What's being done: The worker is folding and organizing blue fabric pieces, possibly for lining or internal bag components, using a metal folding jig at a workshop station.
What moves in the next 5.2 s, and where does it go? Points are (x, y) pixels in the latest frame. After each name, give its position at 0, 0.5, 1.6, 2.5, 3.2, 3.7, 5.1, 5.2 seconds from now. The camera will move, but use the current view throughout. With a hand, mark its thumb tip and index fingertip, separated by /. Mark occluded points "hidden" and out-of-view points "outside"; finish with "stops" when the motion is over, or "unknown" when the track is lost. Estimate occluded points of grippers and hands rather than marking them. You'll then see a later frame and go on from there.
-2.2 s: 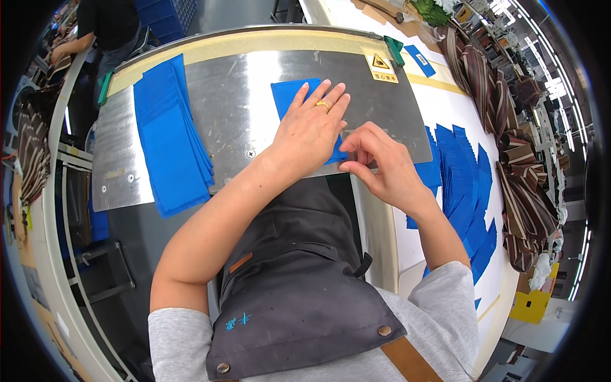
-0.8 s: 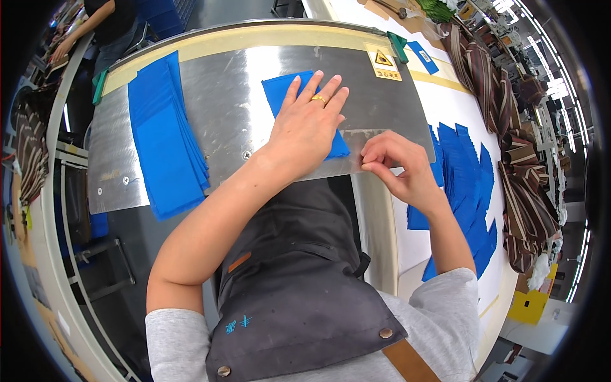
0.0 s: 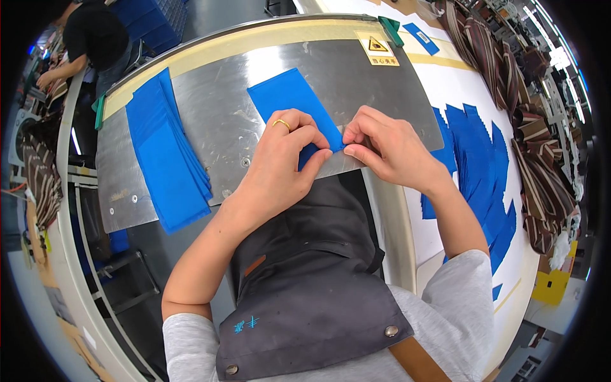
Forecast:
blue fabric piece with label: (297, 115) (294, 115) (297, 115) (295, 117) (354, 150) (341, 144) hidden hidden
blue fabric piece with label: (166, 162) (166, 162) (166, 162) (166, 162) (166, 162) (166, 162) (177, 155) (162, 161)
left hand: (324, 155)/(322, 147) (318, 153)/(321, 144) (309, 163)/(332, 154) (308, 176)/(328, 157) (300, 128)/(299, 111) (294, 150)/(292, 130) (158, 115)/(173, 125) (127, 129)/(144, 130)
right hand: (351, 147)/(356, 141) (346, 138)/(356, 136) (363, 162)/(349, 146) (362, 164)/(344, 144) (345, 98)/(343, 70) (330, 112)/(323, 89) (214, 130)/(183, 117) (222, 132)/(188, 124)

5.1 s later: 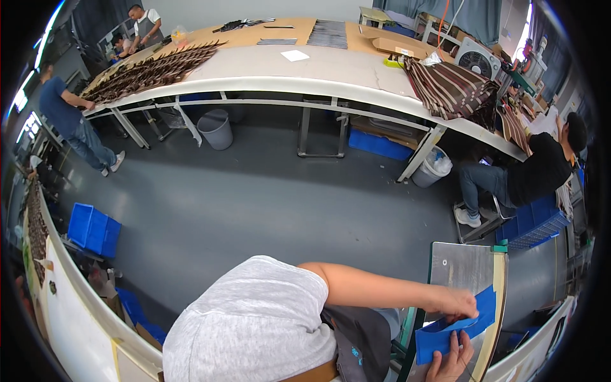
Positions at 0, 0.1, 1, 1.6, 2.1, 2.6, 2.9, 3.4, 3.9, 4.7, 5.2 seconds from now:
blue fabric piece with label: (449, 337) (453, 330) (463, 374) (464, 377) (463, 377) (464, 369) (464, 378) (463, 379) (464, 378) (471, 378) (475, 377)
left hand: (474, 321)/(462, 324) (484, 306)/(474, 313) (450, 373)/(465, 366) (455, 368)/(476, 360) (454, 368)/(477, 359) (452, 367)/(451, 375) (462, 367)/(470, 369) (458, 370)/(475, 364) (460, 366)/(477, 359) (454, 362)/(470, 355) (462, 365)/(477, 358)
right hand: (442, 349)/(461, 332) (437, 351)/(456, 333) (450, 379)/(466, 375) outside (450, 381)/(468, 381) outside outside outside outside outside outside

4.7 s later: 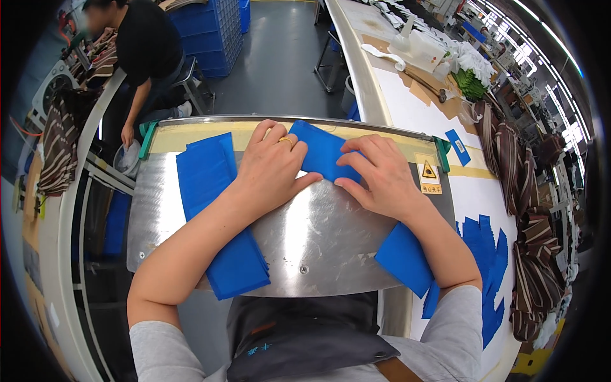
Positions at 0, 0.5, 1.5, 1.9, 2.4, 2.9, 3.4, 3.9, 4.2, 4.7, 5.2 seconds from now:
blue fabric piece with label: (404, 258) (404, 258) (404, 258) (404, 258) (404, 258) (404, 258) (416, 222) hidden hidden hidden hidden
blue fabric piece with label: (329, 155) (330, 144) (325, 144) (327, 143) (323, 150) (411, 226) (418, 213) (412, 222) stops
blue fabric piece with label: (221, 222) (221, 222) (221, 222) (221, 222) (221, 222) (221, 222) (221, 222) (227, 222) (219, 226) (101, 198) (322, 176)
left hand: (302, 178)/(296, 151) (309, 165)/(304, 137) (306, 168)/(295, 133) (308, 170)/(294, 130) (304, 174)/(293, 139) (305, 157)/(303, 134) (263, 223)/(228, 218) (236, 224)/(219, 225) (230, 224)/(215, 227) (102, 146)/(103, 125) (307, 177)/(307, 146)
right hand: (343, 181)/(346, 165) (351, 166)/(355, 142) (346, 169)/(353, 140) (347, 167)/(355, 139) (345, 170)/(350, 147) (433, 254)/(439, 249) (430, 244)/(425, 221) (251, 241)/(242, 218) (237, 241)/(234, 226) (240, 255)/(231, 237) (330, 182)/(327, 157)

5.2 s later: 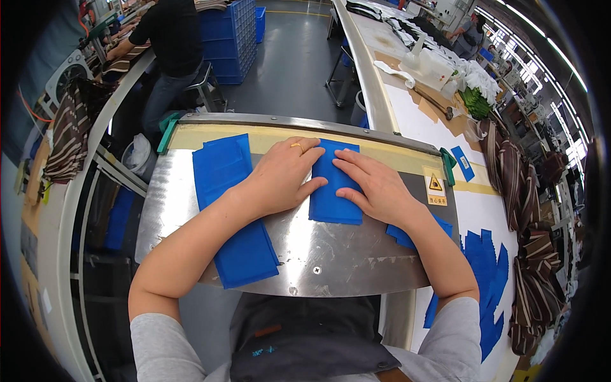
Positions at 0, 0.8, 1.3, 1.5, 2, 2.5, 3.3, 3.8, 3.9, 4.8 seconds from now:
blue fabric piece with label: (335, 181) (343, 171) (343, 171) (342, 171) (341, 172) (334, 174) (341, 168) (341, 170) (341, 172) (344, 162)
left hand: (320, 181)/(322, 153) (325, 179)/(323, 145) (324, 177)/(321, 143) (326, 179)/(322, 145) (329, 184)/(330, 153) (324, 183)/(341, 169) (332, 182)/(324, 143) (331, 183)/(323, 145) (333, 185)/(321, 146) (322, 175)/(316, 145)
right hand: (342, 187)/(340, 164) (350, 178)/(359, 149) (350, 176)/(361, 145) (350, 176)/(361, 146) (349, 177)/(358, 151) (351, 180)/(348, 158) (353, 173)/(357, 146) (353, 173)/(359, 147) (352, 173)/(359, 147) (357, 177)/(359, 159)

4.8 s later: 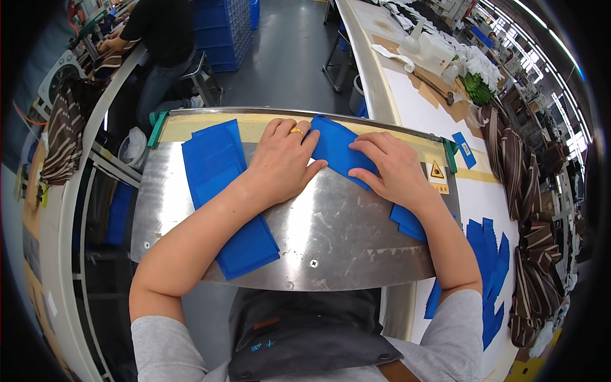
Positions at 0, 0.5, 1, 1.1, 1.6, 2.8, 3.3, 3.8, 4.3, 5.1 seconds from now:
blue fabric piece with label: (344, 151) (338, 144) (343, 137) (341, 138) (340, 138) (352, 154) (342, 172) (348, 166) (336, 206) (340, 210)
left hand: (321, 164)/(314, 133) (323, 173)/(311, 129) (320, 162)/(314, 130) (318, 163)/(312, 129) (319, 166)/(311, 131) (336, 149)/(336, 136) (329, 128)/(334, 119) (341, 164)/(351, 148) (330, 216)/(339, 202) (349, 229)/(360, 194)
right hand: (357, 166)/(359, 148) (360, 162)/(362, 140) (361, 161)/(368, 136) (360, 160)/(368, 133) (358, 162)/(369, 132) (377, 153)/(373, 153) (358, 160)/(358, 167) (377, 160)/(366, 146) (363, 232)/(360, 218) (369, 257)/(371, 252)

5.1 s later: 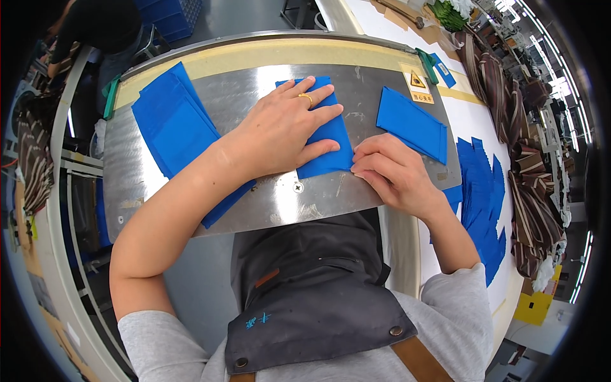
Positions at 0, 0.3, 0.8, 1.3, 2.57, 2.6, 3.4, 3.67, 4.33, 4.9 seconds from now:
blue fabric piece with label: (316, 128) (318, 129) (319, 132) (325, 136) (321, 139) (320, 138) (319, 135) (319, 136) stops
right hand: (359, 175)/(360, 168) (360, 173)/(364, 164) (364, 179)/(366, 171) (373, 189)/(374, 182) (364, 170)/(370, 168) (365, 170)/(371, 168) (361, 166)/(371, 166) (361, 168)/(369, 165) (361, 183)/(361, 173) (365, 170)/(364, 159)

